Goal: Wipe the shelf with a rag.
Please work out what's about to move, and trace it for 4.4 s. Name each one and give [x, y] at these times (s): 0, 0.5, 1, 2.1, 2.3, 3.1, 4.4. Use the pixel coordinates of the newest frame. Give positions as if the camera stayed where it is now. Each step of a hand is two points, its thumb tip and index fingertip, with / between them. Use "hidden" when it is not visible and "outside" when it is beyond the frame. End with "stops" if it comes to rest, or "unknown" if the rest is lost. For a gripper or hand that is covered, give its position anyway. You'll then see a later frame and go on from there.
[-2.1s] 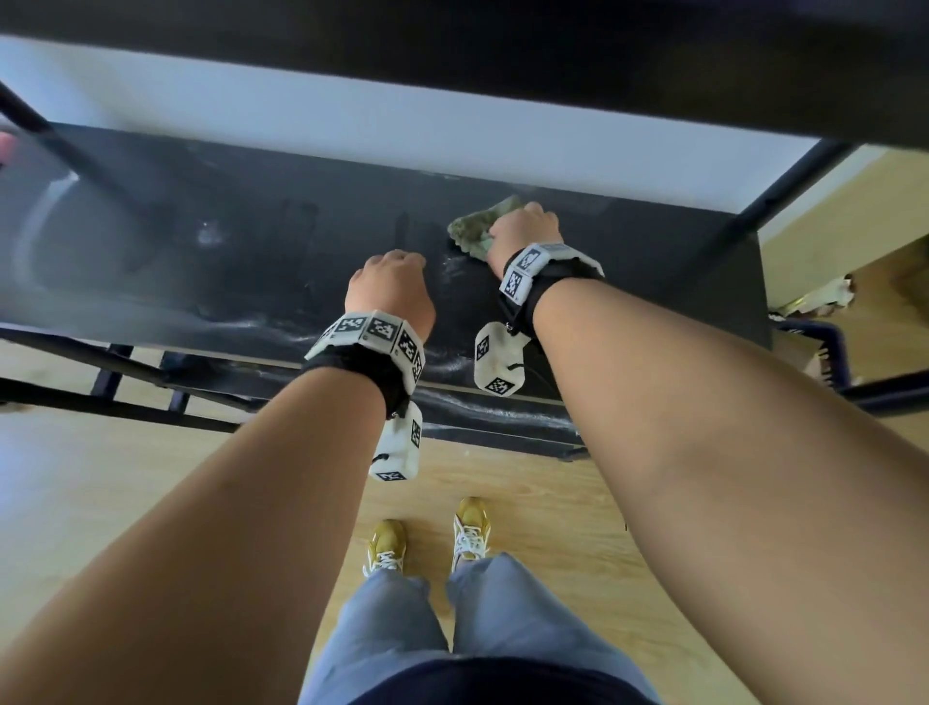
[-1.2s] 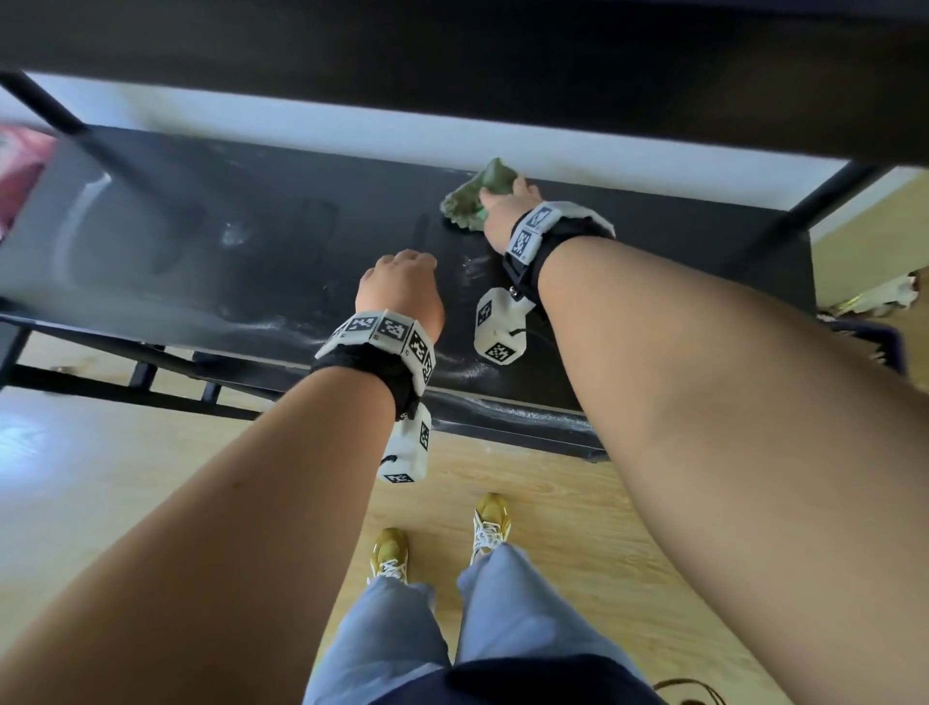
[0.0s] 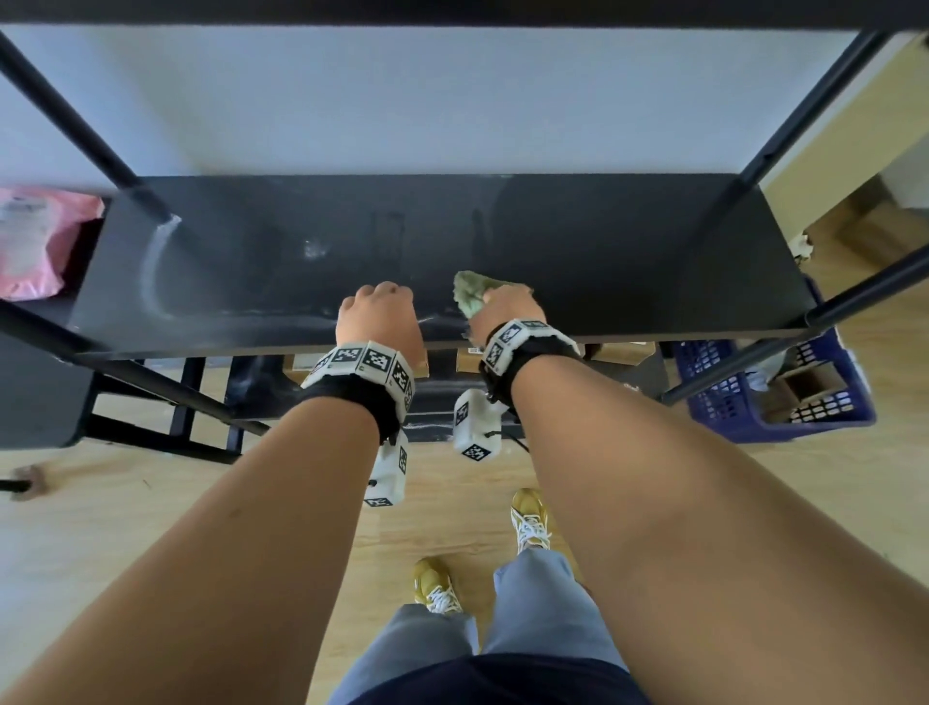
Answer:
green rag: [479, 292] [489, 273] [508, 215] [426, 210] [415, 251] [391, 294] [349, 218]
left hand: [396, 324]/[404, 292] [377, 318]/[386, 291] [394, 282]/[400, 256] [374, 273]/[378, 247] [379, 289]/[377, 262] [291, 332]/[300, 304] [272, 283]/[279, 256]
right hand: [486, 315]/[500, 303] [489, 304]/[505, 290] [510, 242]/[529, 234] [444, 216]/[440, 206] [438, 252]/[431, 250] [401, 300]/[403, 298] [367, 229]/[376, 221]

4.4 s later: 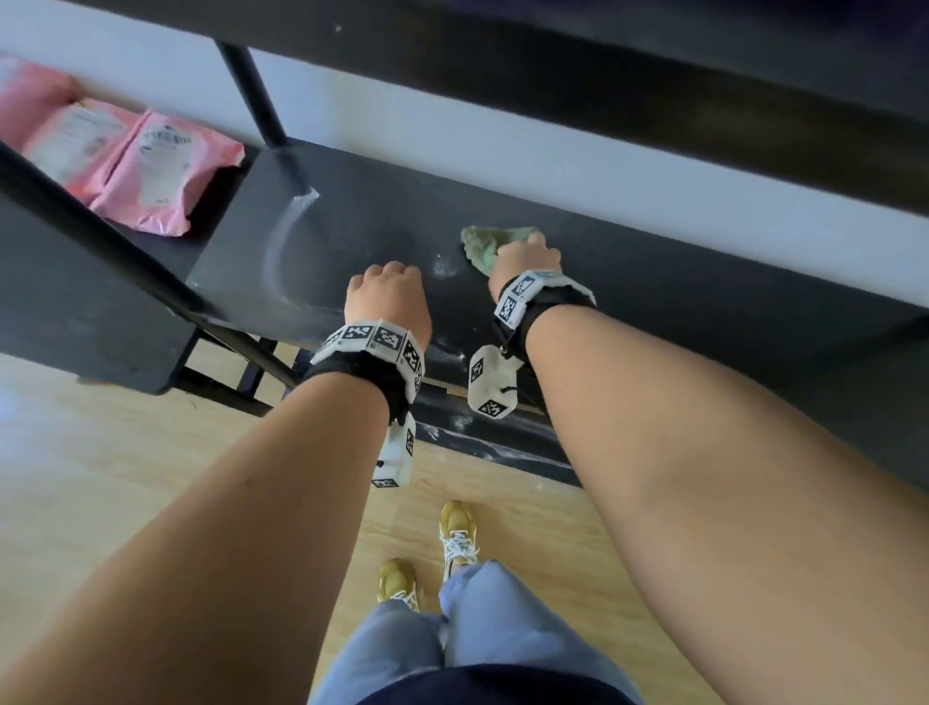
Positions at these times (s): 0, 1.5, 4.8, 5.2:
green rag: [491, 244] [478, 309] hidden hidden
left hand: [401, 303]/[412, 271] [326, 323]/[342, 297] [225, 270]/[234, 246] [238, 288]/[242, 259]
right hand: [508, 264]/[515, 253] [479, 305]/[506, 319] unknown

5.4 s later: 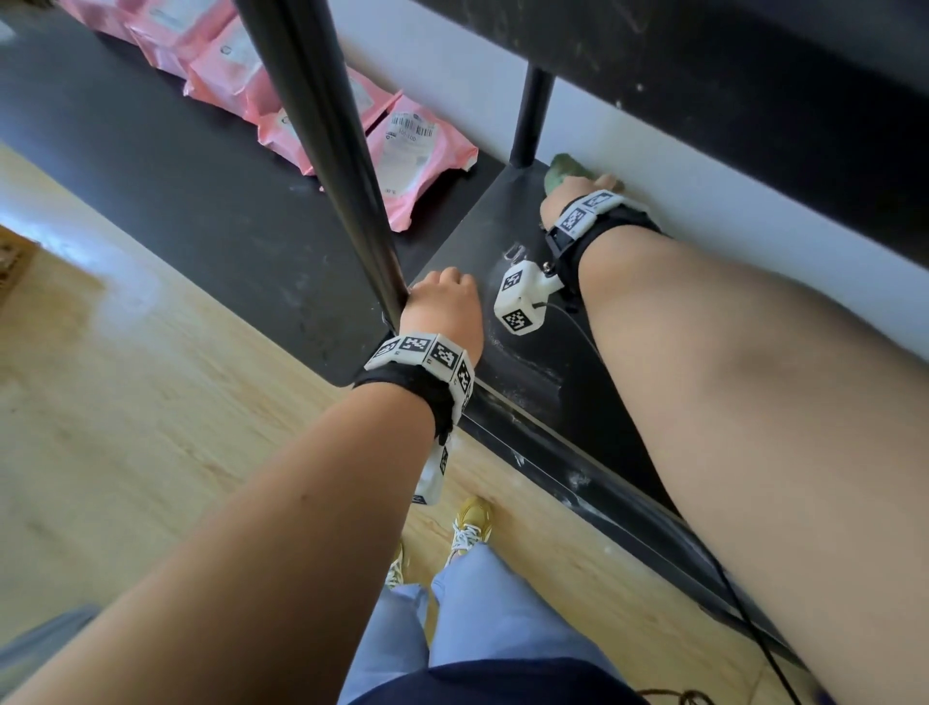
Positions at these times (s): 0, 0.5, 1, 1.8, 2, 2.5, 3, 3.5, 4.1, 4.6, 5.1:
green rag: hidden [486, 218] [534, 265] [578, 354] [505, 361] [552, 376] [437, 292] [458, 220] [429, 276] [475, 300] [434, 279]
left hand: [461, 314]/[468, 285] [460, 327]/[466, 311] [429, 362]/[441, 340] [403, 382]/[413, 357] [395, 386]/[411, 353] [365, 387]/[381, 353] [341, 356]/[353, 325] [339, 342]/[344, 315] [338, 360]/[351, 325] [332, 366]/[348, 332] [332, 368]/[349, 337]

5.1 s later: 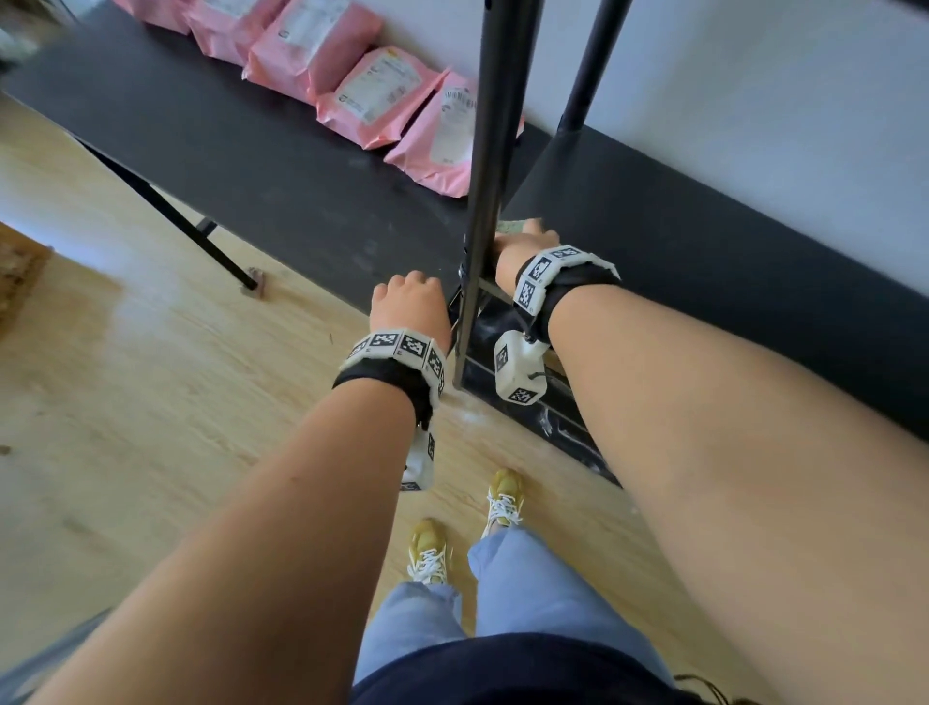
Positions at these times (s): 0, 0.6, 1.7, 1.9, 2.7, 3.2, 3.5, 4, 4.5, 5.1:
green rag: [512, 228] [519, 321] [529, 286] [584, 318] [665, 364] [846, 465] outside outside outside [892, 504]
left hand: [425, 314]/[433, 288] [431, 332]/[442, 305] [437, 370]/[447, 336] [454, 369]/[463, 339] [562, 400]/[575, 367] [792, 479]/[802, 444] outside outside outside [811, 467]/[826, 439]
right hand: [483, 252]/[521, 234] [508, 333]/[546, 314] [541, 334]/[542, 306] [609, 365]/[612, 343] [718, 417]/[718, 404] [922, 541]/outside outside outside outside outside

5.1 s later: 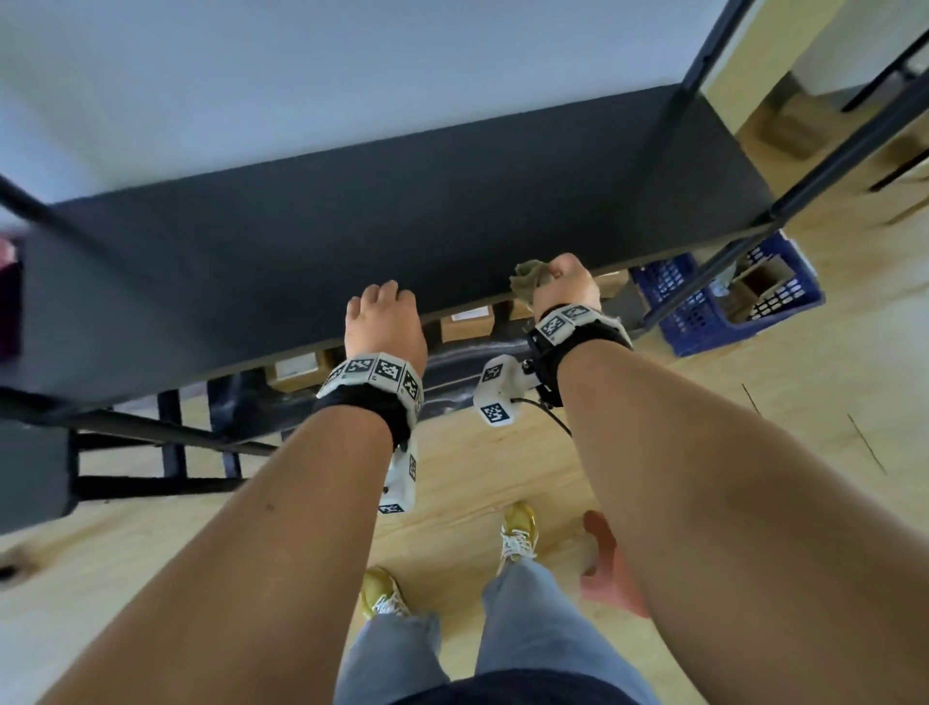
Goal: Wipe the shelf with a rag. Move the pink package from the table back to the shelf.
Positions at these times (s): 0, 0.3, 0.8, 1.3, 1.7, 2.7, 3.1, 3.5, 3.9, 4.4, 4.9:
green rag: [530, 281] [410, 315] [186, 360] [79, 340] [81, 341] [89, 349] stops
pink package with white label: [6, 253] [6, 253] [6, 253] [6, 253] [6, 253] [6, 253] [16, 302] [12, 379] outside [241, 468] [483, 419]
left hand: [407, 323]/[408, 293] [262, 383]/[271, 345] [67, 474]/[70, 438] outside outside outside outside outside outside [66, 600]/[80, 579] [424, 515]/[406, 478]
right hand: [555, 284]/[545, 273] [418, 321]/[405, 312] [135, 381]/[147, 364] [51, 376]/[44, 356] [18, 434]/[28, 429] outside outside outside outside [201, 591]/[227, 573] [512, 532]/[511, 518]

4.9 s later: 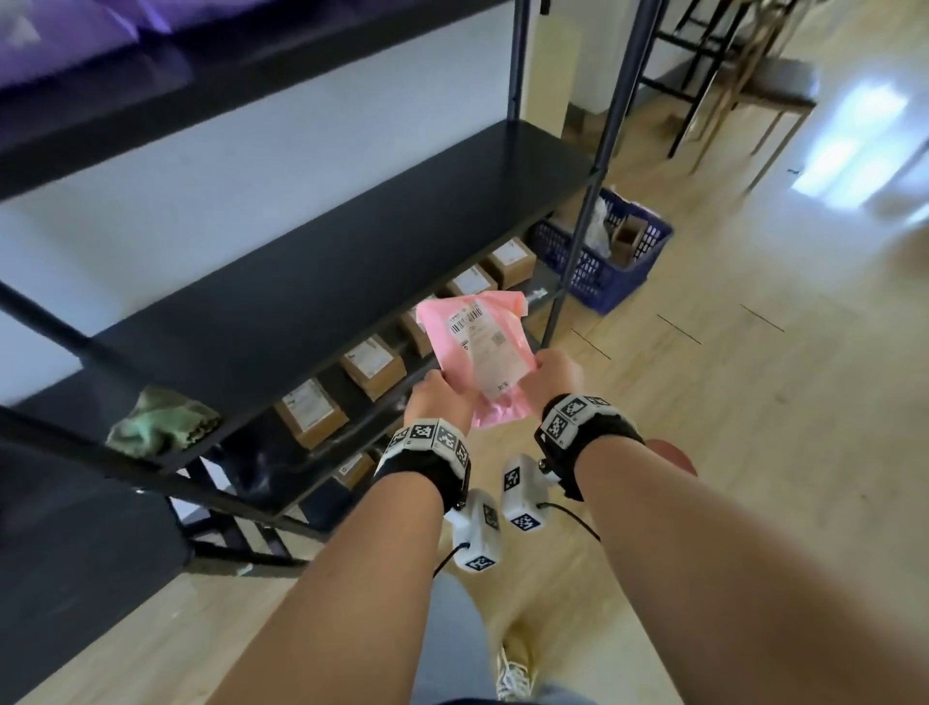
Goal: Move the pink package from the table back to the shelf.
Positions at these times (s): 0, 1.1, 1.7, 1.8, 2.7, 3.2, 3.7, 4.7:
pink package with white label: [482, 352] [524, 138] [529, 128] [533, 126] hidden hidden hidden hidden
left hand: [475, 383]/[452, 381] [530, 149]/[515, 160] [512, 170]/[490, 176] [500, 178]/[480, 186] [186, 620]/[161, 634] outside outside outside
right hand: [534, 377]/[530, 376] [558, 135]/[555, 124] [543, 148]/[543, 134] [539, 158]/[534, 144] [263, 510]/[236, 498] [16, 581]/outside outside outside

